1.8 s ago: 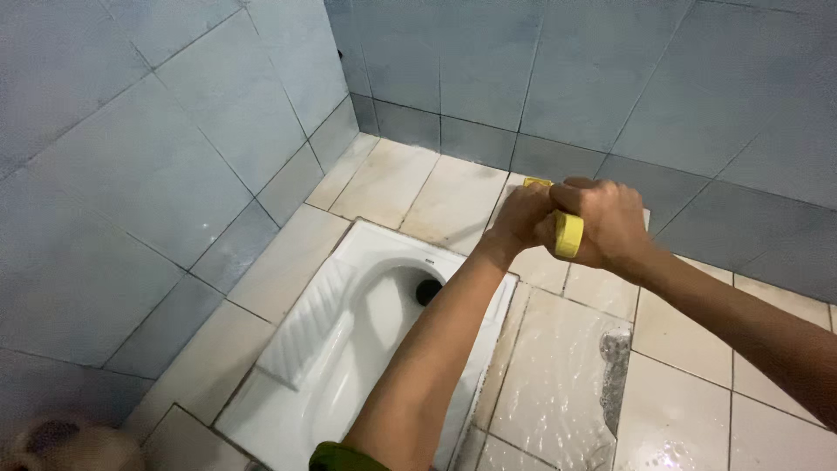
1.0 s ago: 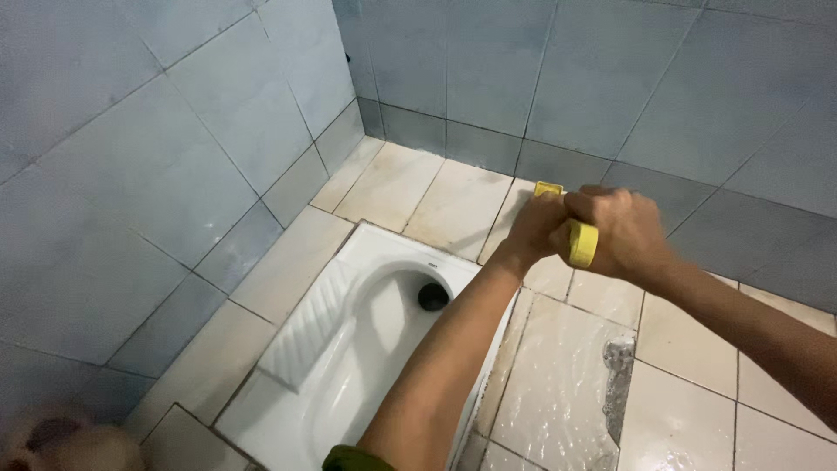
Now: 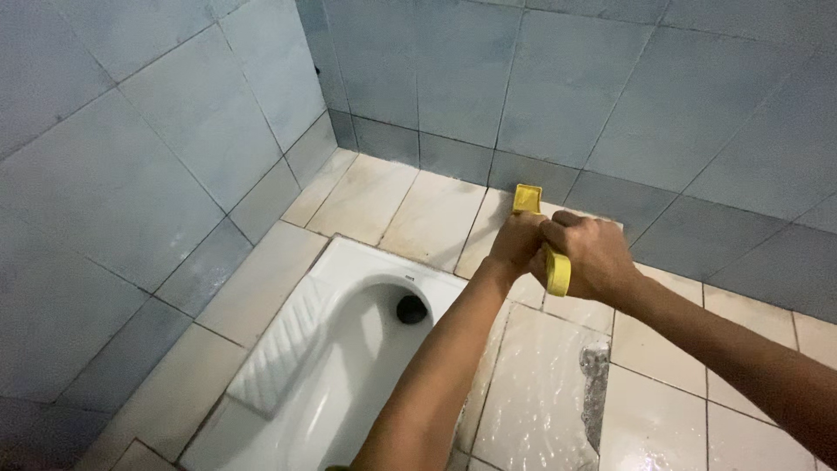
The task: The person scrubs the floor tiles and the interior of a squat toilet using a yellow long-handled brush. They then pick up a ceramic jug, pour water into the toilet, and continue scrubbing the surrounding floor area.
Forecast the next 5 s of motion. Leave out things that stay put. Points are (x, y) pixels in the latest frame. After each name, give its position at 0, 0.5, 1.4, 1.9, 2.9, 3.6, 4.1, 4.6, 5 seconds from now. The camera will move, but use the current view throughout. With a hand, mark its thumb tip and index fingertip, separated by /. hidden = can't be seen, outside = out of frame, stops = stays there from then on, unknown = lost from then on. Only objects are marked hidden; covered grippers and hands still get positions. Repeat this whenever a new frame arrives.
yellow long-handled scrub brush: (543, 242) (561, 246) (550, 236) (565, 238) (577, 238) (584, 233) (613, 217) (595, 231) (627, 220)
left hand: (550, 238)/(544, 237) (569, 242)/(567, 243) (558, 225)/(559, 225) (571, 240)/(572, 236) (579, 242)/(576, 238) (588, 235)/(586, 232) (622, 230)/(611, 221) (605, 238)/(595, 234) (633, 234)/(619, 229)
right hand: (534, 262)/(549, 235) (559, 265)/(570, 244) (543, 250)/(546, 231) (557, 249)/(564, 228) (570, 251)/(585, 231) (571, 243)/(581, 223) (619, 222)/(626, 215) (595, 243)/(609, 231) (631, 224)/(641, 224)

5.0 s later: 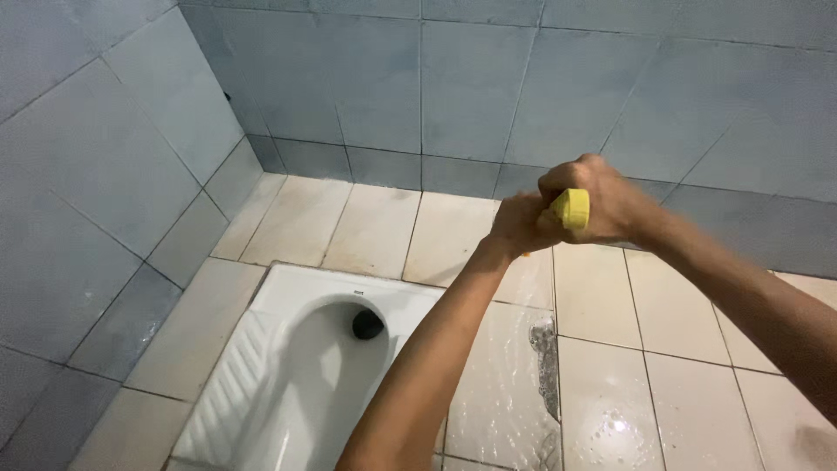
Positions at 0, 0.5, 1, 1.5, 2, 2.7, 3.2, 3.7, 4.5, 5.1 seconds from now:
yellow long-handled scrub brush: (553, 212) (563, 221) (581, 229) (604, 227) (590, 226) (584, 205) (567, 187) (570, 185) (544, 174) (495, 204)
left hand: (563, 223)/(550, 219) (568, 223)/(558, 221) (600, 229)/(586, 227) (608, 230)/(597, 223) (598, 234)/(586, 231) (574, 216)/(574, 203) (560, 208)/(550, 203) (547, 207)/(546, 199) (527, 199)/(525, 192) (502, 203)/(496, 200)
right hand: (554, 217)/(564, 215) (563, 224)/(568, 216) (581, 240)/(586, 228) (599, 234)/(601, 225) (596, 233)/(603, 226) (588, 205)/(590, 208) (562, 194)/(564, 195) (568, 195)/(572, 190) (543, 187)/(546, 186) (500, 212)/(501, 200)

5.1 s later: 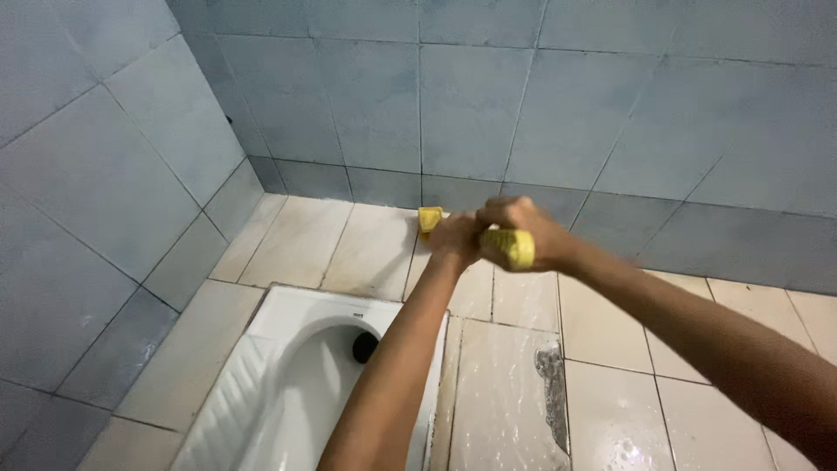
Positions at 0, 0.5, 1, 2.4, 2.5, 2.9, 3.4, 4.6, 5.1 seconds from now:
yellow long-handled scrub brush: (480, 237) (471, 219) (458, 223) (388, 227) (382, 229) (374, 225) (372, 224) (375, 233) (374, 226)
left hand: (488, 235)/(482, 232) (471, 226)/(466, 225) (457, 228)/(455, 226) (400, 225)/(390, 225) (391, 224)/(384, 227) (389, 221)/(375, 226) (389, 223)/(377, 221) (385, 220)/(371, 232) (381, 211)/(371, 224)
right hand: (482, 246)/(483, 235) (467, 230)/(472, 222) (457, 231)/(461, 221) (386, 247)/(386, 236) (382, 247)/(383, 234) (371, 239)/(372, 234) (370, 240)/(368, 231) (385, 258)/(378, 234) (394, 217)/(397, 216)

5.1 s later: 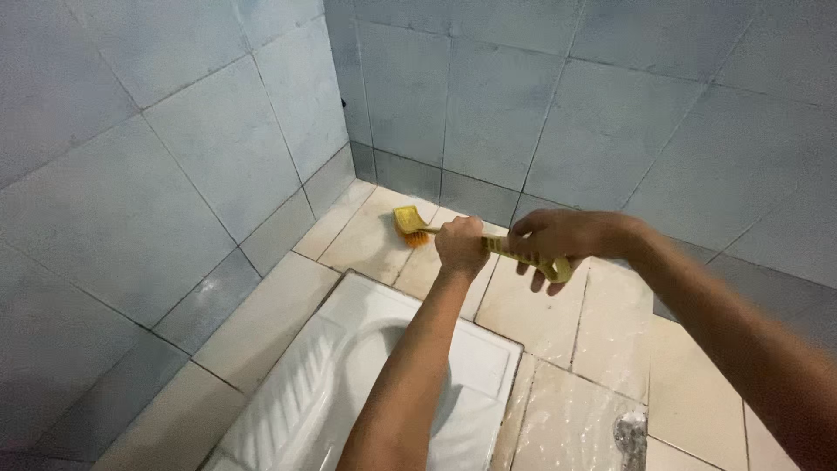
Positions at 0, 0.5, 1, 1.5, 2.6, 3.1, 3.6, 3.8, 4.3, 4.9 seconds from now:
yellow long-handled scrub brush: (484, 243) (440, 232) (409, 228) (389, 222) (368, 243) (367, 227) (420, 234) (412, 253) (452, 244) (454, 257)
left hand: (486, 226)/(474, 238) (456, 236)/(450, 240) (419, 252)/(410, 211) (387, 250)/(370, 199) (324, 267)/(331, 202) (325, 245)/(316, 184) (326, 237)/(312, 173) (332, 240)/(318, 176) (339, 257)/(338, 181) (322, 303)/(319, 230)
right hand: (520, 243)/(518, 240) (486, 251)/(470, 244) (452, 270)/(443, 242) (436, 279)/(426, 247) (401, 293)/(405, 271) (398, 267)/(403, 250) (452, 277)/(453, 257) (445, 297)/(447, 277) (477, 278)/(473, 256) (485, 301)/(484, 275)

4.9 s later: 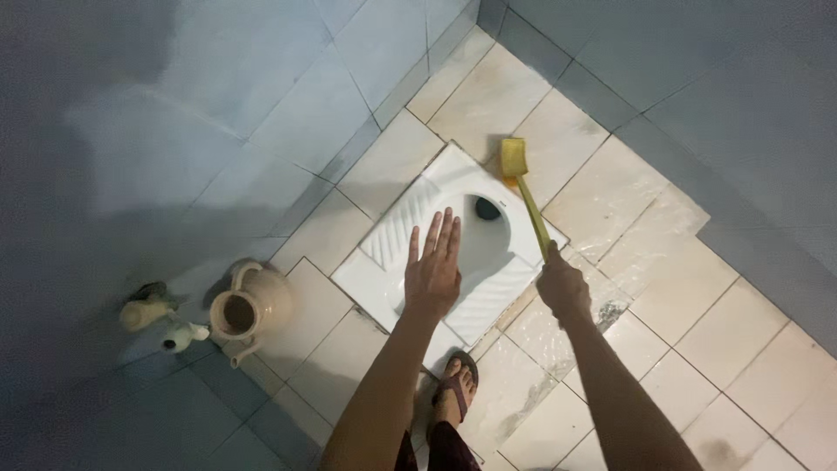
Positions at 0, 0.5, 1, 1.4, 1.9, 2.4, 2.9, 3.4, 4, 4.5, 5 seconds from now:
yellow long-handled scrub brush: (536, 220) (540, 235) (542, 244) (506, 200) (518, 207) (514, 214) (515, 214) (525, 219) (547, 243) (495, 234) (570, 286)
left hand: (450, 265)/(455, 218) (466, 261)/(467, 212) (461, 263)/(456, 216) (462, 268)/(453, 219) (457, 269)/(456, 221) (458, 265)/(456, 218) (455, 267)/(453, 220) (456, 268)/(454, 222) (455, 272)/(456, 225) (462, 274)/(464, 228) (465, 281)/(468, 235)
right hand: (543, 266)/(551, 238) (550, 289)/(557, 260) (568, 309)/(568, 274) (524, 245)/(520, 216) (541, 251)/(541, 231) (538, 264)/(533, 232) (543, 266)/(536, 231) (555, 269)/(549, 236) (581, 309)/(575, 271) (521, 288)/(514, 254) (603, 360)/(599, 318)

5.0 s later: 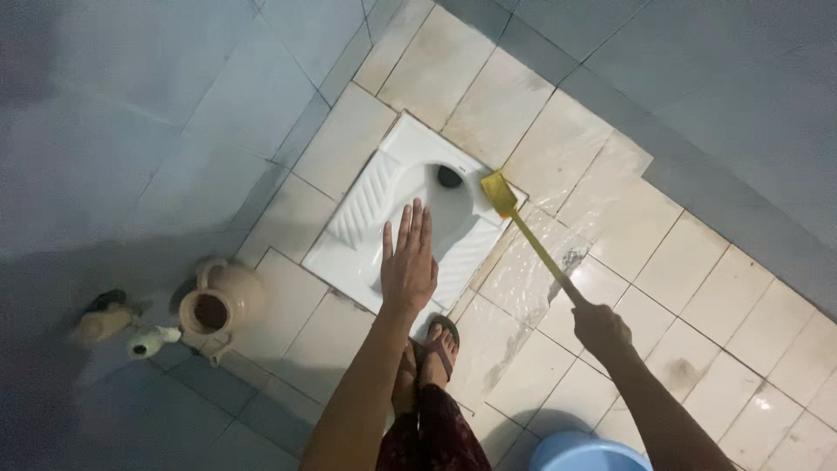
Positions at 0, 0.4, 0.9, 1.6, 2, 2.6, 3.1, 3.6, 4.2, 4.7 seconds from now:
yellow long-handled scrub brush: (538, 245) (511, 205) (563, 255) (516, 250) (490, 259) (497, 228) (487, 228) (493, 255) (472, 254) (485, 248)
left hand: (428, 256)/(424, 208) (424, 263)/(426, 216) (433, 275)/(431, 230) (460, 317)/(439, 277) (456, 308)/(447, 269) (470, 304)/(452, 268) (468, 306)/(452, 267) (462, 308)/(445, 269) (456, 319)/(447, 278) (462, 322)/(452, 279)
right hand: (573, 313)/(567, 273) (545, 263)/(537, 229) (595, 318)/(591, 281) (538, 273)/(540, 268) (501, 304)/(509, 295) (512, 267)/(520, 266) (498, 270)/(503, 259) (522, 302)/(523, 292) (473, 280)/(479, 275) (502, 281)/(506, 278)

